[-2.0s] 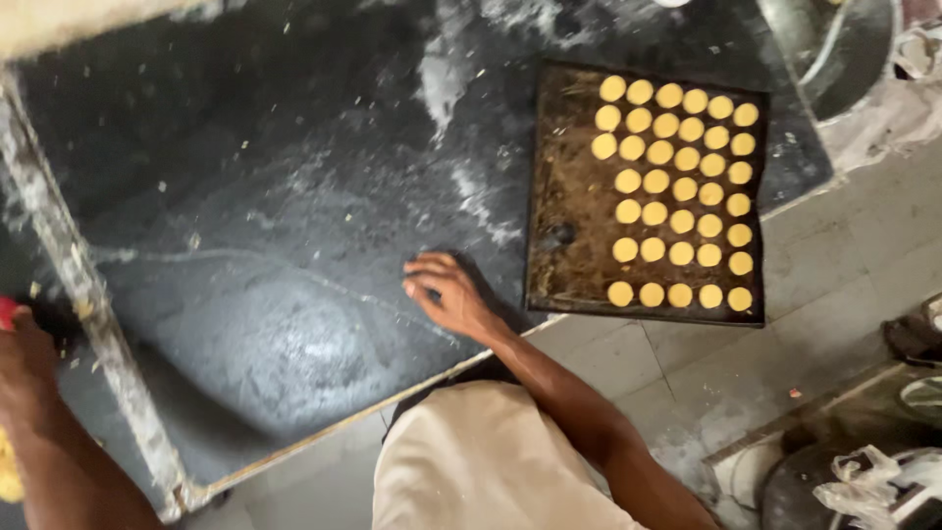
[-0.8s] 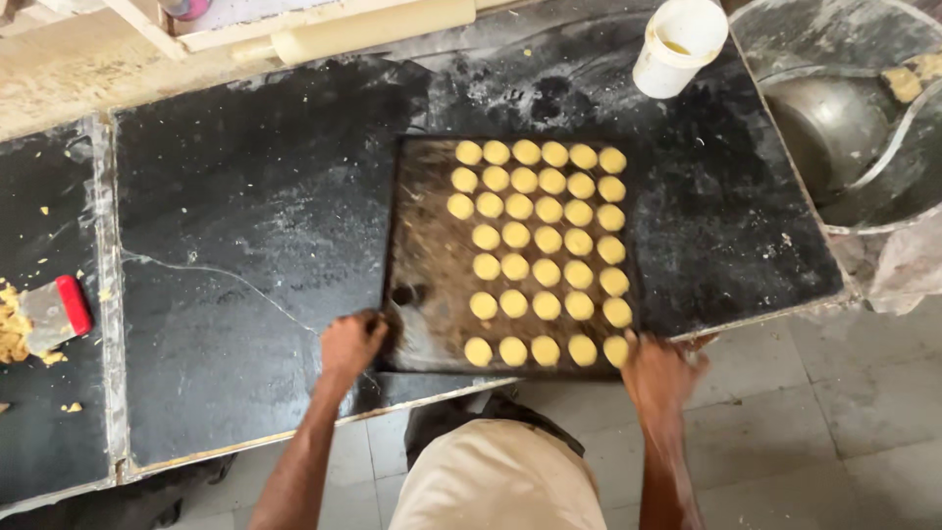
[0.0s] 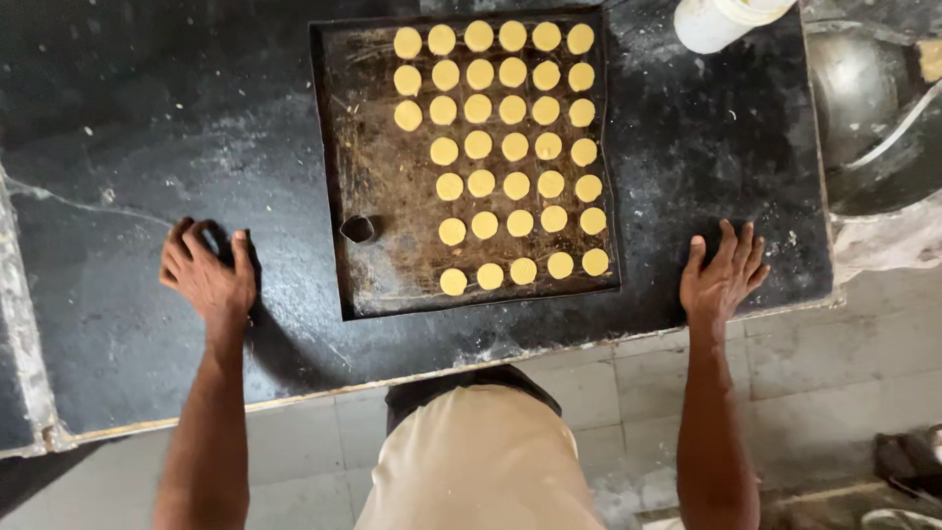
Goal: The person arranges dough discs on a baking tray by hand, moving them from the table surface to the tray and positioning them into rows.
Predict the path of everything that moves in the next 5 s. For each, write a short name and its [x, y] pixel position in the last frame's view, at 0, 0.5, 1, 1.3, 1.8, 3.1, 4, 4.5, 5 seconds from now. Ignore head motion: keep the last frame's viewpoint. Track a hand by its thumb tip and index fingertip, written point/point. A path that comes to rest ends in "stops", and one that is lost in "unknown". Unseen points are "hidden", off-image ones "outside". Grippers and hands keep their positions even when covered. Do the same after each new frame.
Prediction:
left hand: [243, 235]/[207, 224] [240, 232]/[206, 223] [233, 238]/[203, 224] [230, 235]/[198, 223] [231, 236]/[199, 223] [235, 232]/[204, 220] [242, 232]/[211, 220] [252, 228]/[218, 216] [256, 236]/[227, 224]
right hand: [697, 235]/[727, 223] [703, 231]/[718, 219] [540, 162]/[540, 148] [521, 166]/[525, 155] [412, 135]/[408, 128] [378, 52]/[374, 20] [432, 56]/[430, 51] [268, 183]/[247, 133] [499, 170]/[491, 133]

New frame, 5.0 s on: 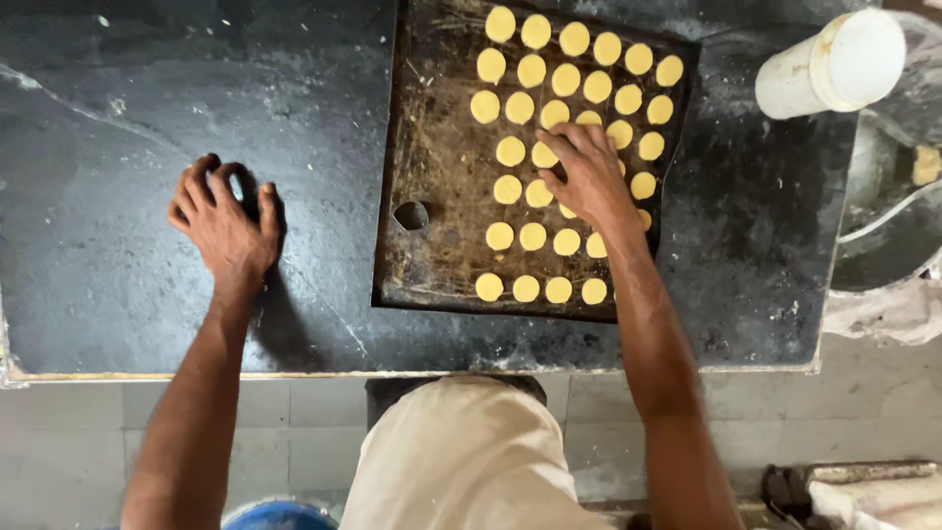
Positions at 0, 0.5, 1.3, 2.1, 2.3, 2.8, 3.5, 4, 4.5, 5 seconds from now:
dark metal baking tray: [530, 165] [530, 165] [530, 165] [533, 171] [537, 193] [528, 201] stops
yellow dough disc: [484, 106] [484, 106] [484, 106] [484, 106] [484, 106] [484, 106] [484, 106] [484, 106] [484, 106] [482, 141]
left hand: [269, 189]/[236, 169] [272, 188]/[244, 168] [276, 194]/[248, 176] [274, 189]/[246, 169] [275, 180]/[248, 156] [271, 167]/[234, 139] [264, 164]/[234, 139] [265, 164]/[237, 141] stops
right hand: [542, 174]/[544, 134] [540, 169]/[552, 136] [536, 211]/[548, 182] [541, 323]/[537, 312] [544, 339]/[540, 327] [520, 275]/[532, 242] [482, 262]/[495, 227] [488, 225]/[483, 206] [489, 183]/[490, 164] [471, 155]/[466, 127]

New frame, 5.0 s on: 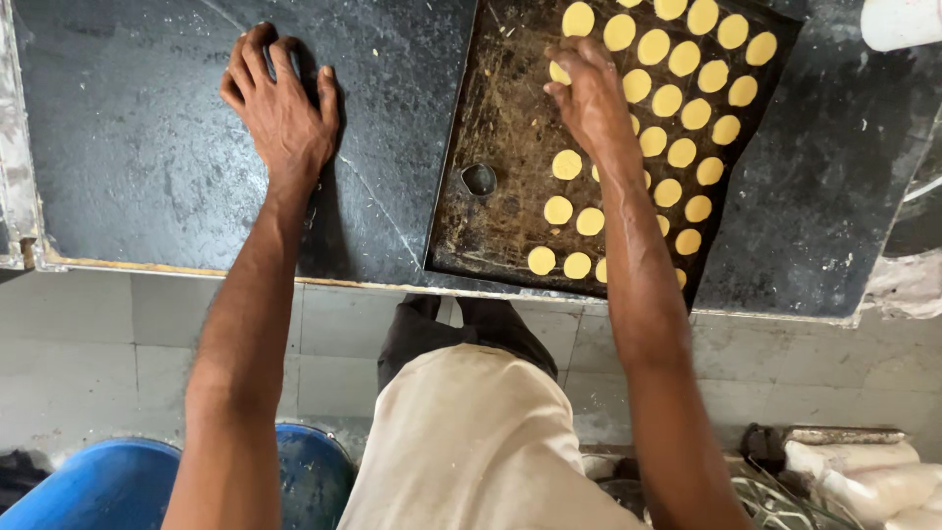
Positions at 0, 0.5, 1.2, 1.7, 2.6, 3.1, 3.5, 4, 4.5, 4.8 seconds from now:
yellow dough disc: [561, 71] [564, 92] [510, 259] [504, 266] stops
yellow dough disc: [578, 19] [578, 19] [578, 19] [578, 19] [564, 89] [521, 209] [518, 222] stops
yellow dough disc: hidden hidden hidden hidden hidden hidden [609, 15] [591, 7] [546, 162] [533, 186]
left hand: [324, 75]/[294, 42] [325, 81]/[291, 46] [322, 77]/[275, 37] [324, 78]/[283, 42] [322, 84]/[288, 51] [324, 81]/[298, 47] [486, 91]/[491, 72] [579, 18]/outside [538, 160]/[538, 146] [528, 194]/[527, 174]
right hand: [547, 86]/[548, 52] [550, 100]/[561, 85] [500, 266]/[500, 244] [504, 253]/[502, 219] [558, 95]/[560, 83] [516, 214]/[515, 199] [545, 211]/[549, 188] [667, 224]/[668, 217] [693, 228]/[696, 220] [672, 241]/[674, 231]

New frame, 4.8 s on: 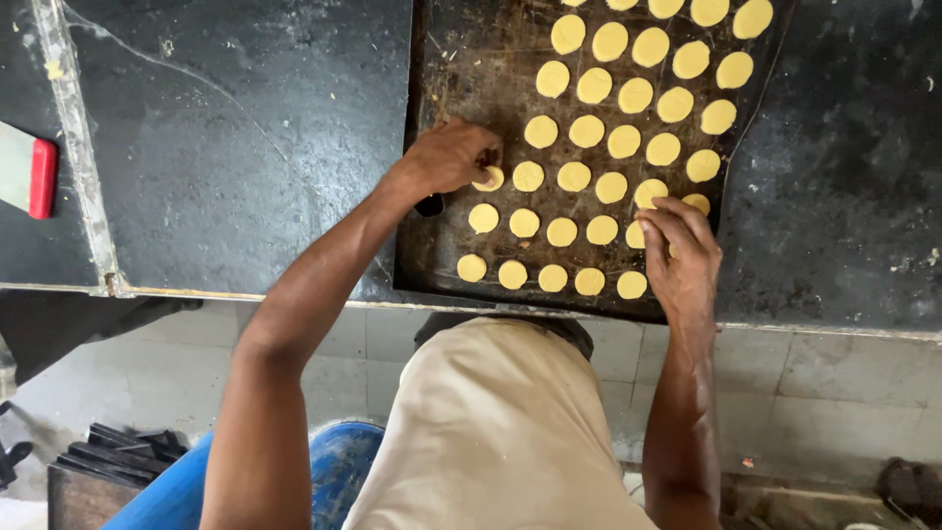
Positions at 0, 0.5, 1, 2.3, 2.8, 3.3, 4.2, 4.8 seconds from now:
left hand: [489, 185]/[489, 165] [499, 175]/[503, 157] [497, 189]/[500, 167] [500, 294]/[508, 254] [445, 291]/[449, 248] [449, 282]/[458, 254] [490, 297]/[510, 256] [483, 232]/[488, 194]
right hand: [647, 223]/[646, 211] [620, 255]/[623, 243] [693, 238]/[704, 226] [609, 298]/[633, 263] [510, 300]/[515, 262] [488, 290]/[489, 256] [535, 292]/[543, 251] [526, 245]/[542, 208]

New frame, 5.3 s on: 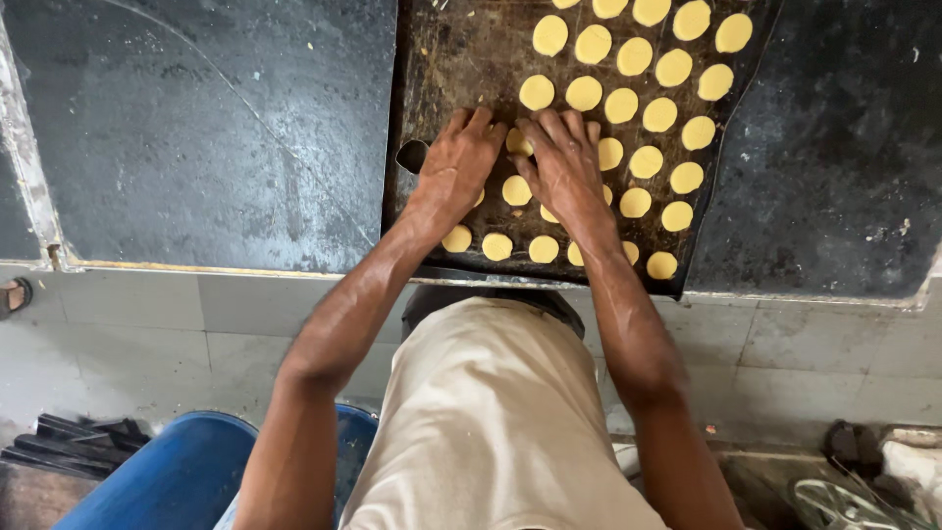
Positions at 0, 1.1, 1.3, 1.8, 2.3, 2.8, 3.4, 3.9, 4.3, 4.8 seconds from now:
left hand: [474, 156]/[496, 131] [537, 66]/[561, 32] [530, 57]/[553, 37] [557, 33]/outside [537, 30]/outside outside outside outside [471, 9]/outside [407, 25]/outside
right hand: [517, 165]/[524, 126] [578, 137]/[591, 106] [580, 111]/[595, 79] [591, 103]/[603, 73] [565, 32]/outside outside outside outside [655, 5]/outside [692, 23]/outside

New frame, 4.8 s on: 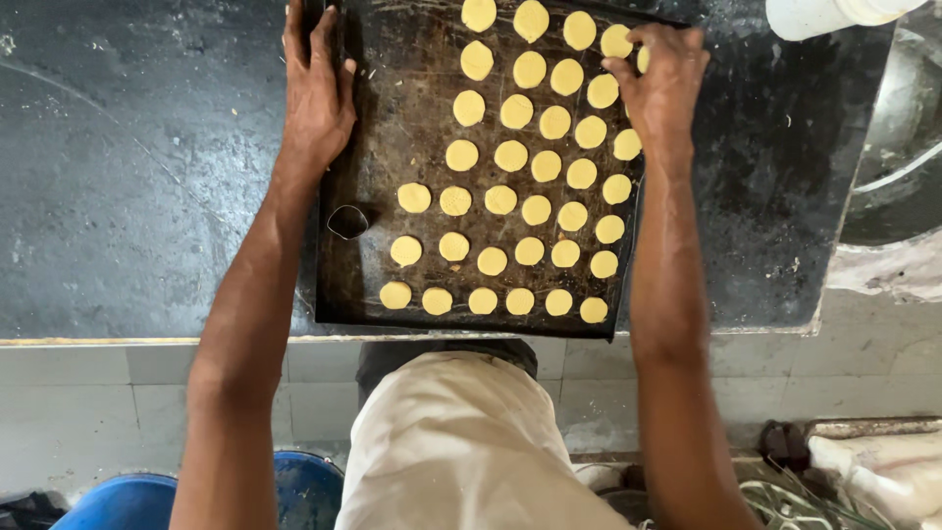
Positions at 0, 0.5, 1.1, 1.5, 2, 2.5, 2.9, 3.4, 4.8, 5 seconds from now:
left hand: [346, 61]/[329, 14] [339, 64]/[330, 15] [332, 62]/[331, 18] [329, 62]/[332, 17] [326, 63]/[324, 17] [327, 61]/[327, 14] [324, 57]/[319, 6] [320, 54]/[318, 4] [316, 48]/[311, 1] [316, 47]/outside
right hand: [615, 65]/[635, 40] [623, 56]/[644, 27] [653, 74]/[666, 42] [633, 104]/[656, 75] [577, 101]/[604, 66] [465, 80]/[481, 37] [452, 118]/[477, 75] [488, 94]/[519, 54] [439, 131]/[462, 87] [434, 164]/[463, 121]

